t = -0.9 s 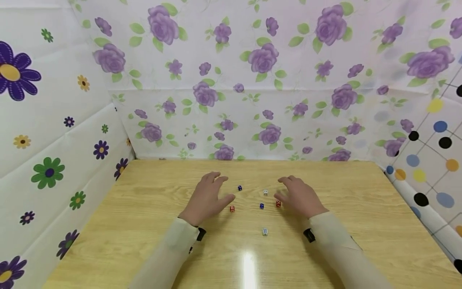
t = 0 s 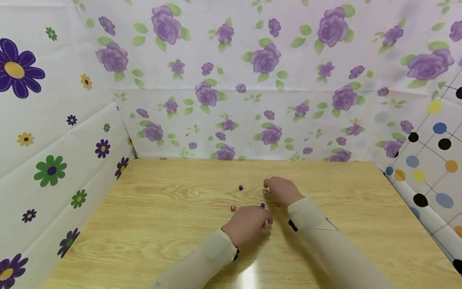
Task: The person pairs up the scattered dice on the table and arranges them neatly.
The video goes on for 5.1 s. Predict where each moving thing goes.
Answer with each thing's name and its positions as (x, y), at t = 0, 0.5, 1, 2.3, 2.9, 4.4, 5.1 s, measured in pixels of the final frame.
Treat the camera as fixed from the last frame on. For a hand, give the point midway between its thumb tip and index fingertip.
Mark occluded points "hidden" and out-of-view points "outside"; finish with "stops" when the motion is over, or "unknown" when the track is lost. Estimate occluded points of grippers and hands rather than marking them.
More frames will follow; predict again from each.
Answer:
white die: hidden hidden hidden (247, 205) (241, 214) (248, 244) (249, 248)
white die: (266, 191) hidden hidden (280, 188) (281, 201) (272, 244) (271, 247)
left hand: (266, 227) (261, 231) (261, 230) (247, 206) (243, 220) (244, 245) (244, 246)
right hand: (263, 189) (263, 190) (263, 189) (275, 189) (275, 203) (267, 244) (270, 243)

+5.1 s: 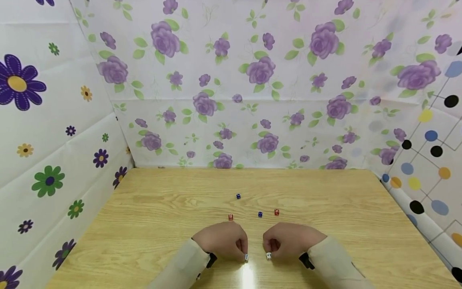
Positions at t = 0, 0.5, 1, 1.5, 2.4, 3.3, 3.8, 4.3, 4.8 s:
white die: (246, 257) (248, 261) (252, 265) stops
white die: (269, 255) (267, 260) (265, 263) (263, 266) stops
left hand: (241, 255) (243, 259) (246, 263) (246, 263) (250, 266) (244, 244) (238, 214) (234, 204) (233, 203)
right hand: (267, 251) (266, 257) (264, 261) (264, 262) (262, 260) (267, 250) (266, 224) (270, 214) (271, 208)

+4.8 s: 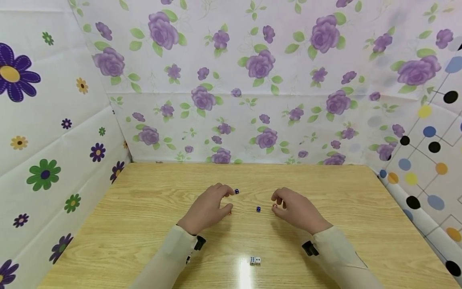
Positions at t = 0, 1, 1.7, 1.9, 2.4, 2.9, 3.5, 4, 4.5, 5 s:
left hand: (231, 198) (226, 209) (227, 211) (227, 211) (228, 211) (229, 213) stops
right hand: (269, 203) (271, 206) (272, 206) (272, 206) (271, 206) (273, 208) (275, 209) (274, 209) (274, 213) (273, 213)

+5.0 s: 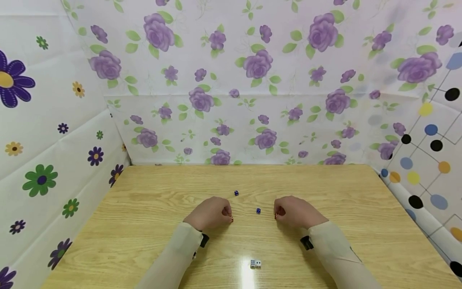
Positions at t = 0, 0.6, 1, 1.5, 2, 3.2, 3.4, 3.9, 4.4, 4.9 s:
red die: (232, 220) (235, 224) (234, 223) (235, 223) (237, 226) (240, 227) (240, 227) (242, 226) stops
red die: (276, 216) (275, 220) (276, 220) (275, 220) (273, 223) (274, 223) (272, 223) (269, 225) (265, 226) (266, 225)
left hand: (229, 217) (231, 222) (230, 221) (231, 223) (233, 225) (236, 225) (236, 225) (238, 225) stops
right hand: (273, 215) (273, 219) (273, 219) (273, 220) (271, 221) (271, 222) (271, 222) (268, 223) (262, 225) (264, 224)

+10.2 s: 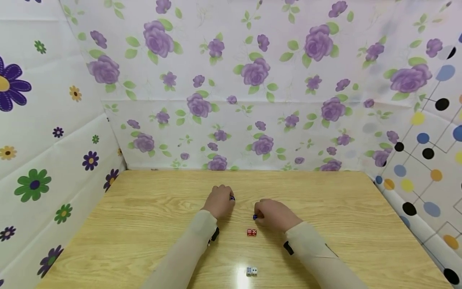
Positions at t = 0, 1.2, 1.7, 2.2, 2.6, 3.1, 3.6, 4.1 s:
blue die: (232, 198) (236, 202) (238, 206) (238, 210) (239, 209) (246, 207) stops
blue die: (256, 217) (257, 215) (259, 214) (262, 211) (261, 210) (256, 207) stops
left hand: (231, 197) (233, 204) (234, 208) (236, 209) (236, 209) (242, 208) (244, 207) (244, 204)
right hand: (253, 217) (255, 216) (258, 214) (261, 210) (259, 210) (254, 208) stops

